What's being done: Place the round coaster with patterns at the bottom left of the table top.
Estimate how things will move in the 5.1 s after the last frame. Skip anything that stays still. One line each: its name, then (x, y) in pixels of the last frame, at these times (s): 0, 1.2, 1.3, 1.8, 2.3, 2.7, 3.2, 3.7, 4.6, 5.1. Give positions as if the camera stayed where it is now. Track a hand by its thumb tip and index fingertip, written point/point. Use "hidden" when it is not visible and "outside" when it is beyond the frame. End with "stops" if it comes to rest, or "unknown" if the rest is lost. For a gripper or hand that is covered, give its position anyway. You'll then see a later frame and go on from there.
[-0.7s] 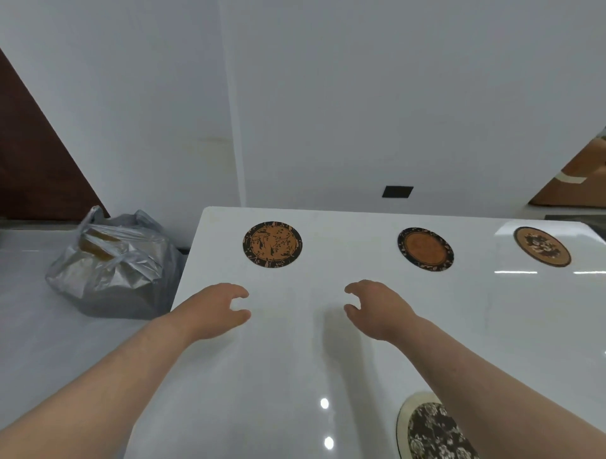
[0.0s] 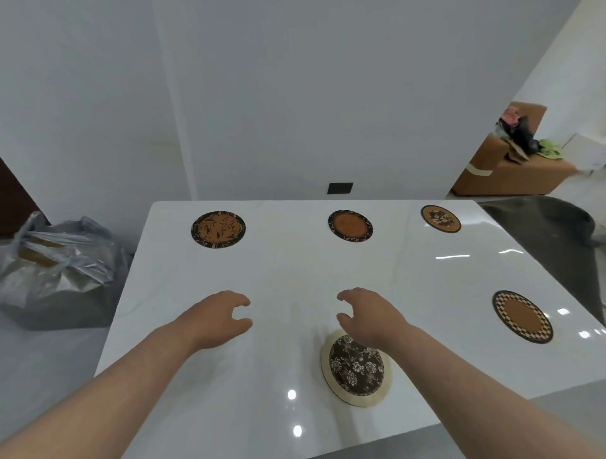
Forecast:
round dark floral coaster with beige rim: (356, 366) (356, 367) (356, 369) (327, 366) (271, 370) (235, 370) (212, 375) (211, 380) (213, 379) (215, 376)
left hand: (251, 318)/(249, 298) (327, 369)/(320, 353) (325, 372)/(321, 358) (294, 365)/(294, 359) (234, 367)/(234, 362) (196, 367)/(196, 363) (175, 368)/(172, 363) (175, 421)/(167, 353) (182, 416)/(178, 356) (186, 411)/(181, 355)
right hand: (340, 310)/(338, 290) (387, 358)/(383, 345) (384, 359)/(380, 346) (354, 352)/(358, 349) (303, 353)/(306, 350) (267, 351)/(272, 349) (250, 356)/(249, 356) (242, 399)/(253, 340) (242, 399)/(247, 348) (243, 396)/(248, 345)

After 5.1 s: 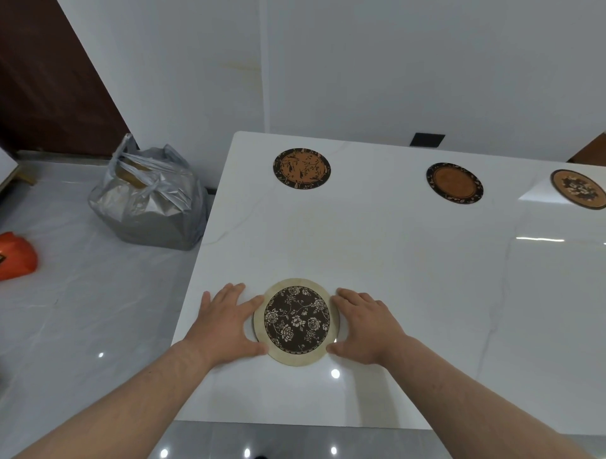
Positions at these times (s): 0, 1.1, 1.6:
left hand: (269, 349)/(262, 293) (280, 332)/(281, 291) (275, 325)/(271, 287)
right hand: (326, 348)/(330, 297) (308, 340)/(318, 292) (313, 333)/(327, 290)

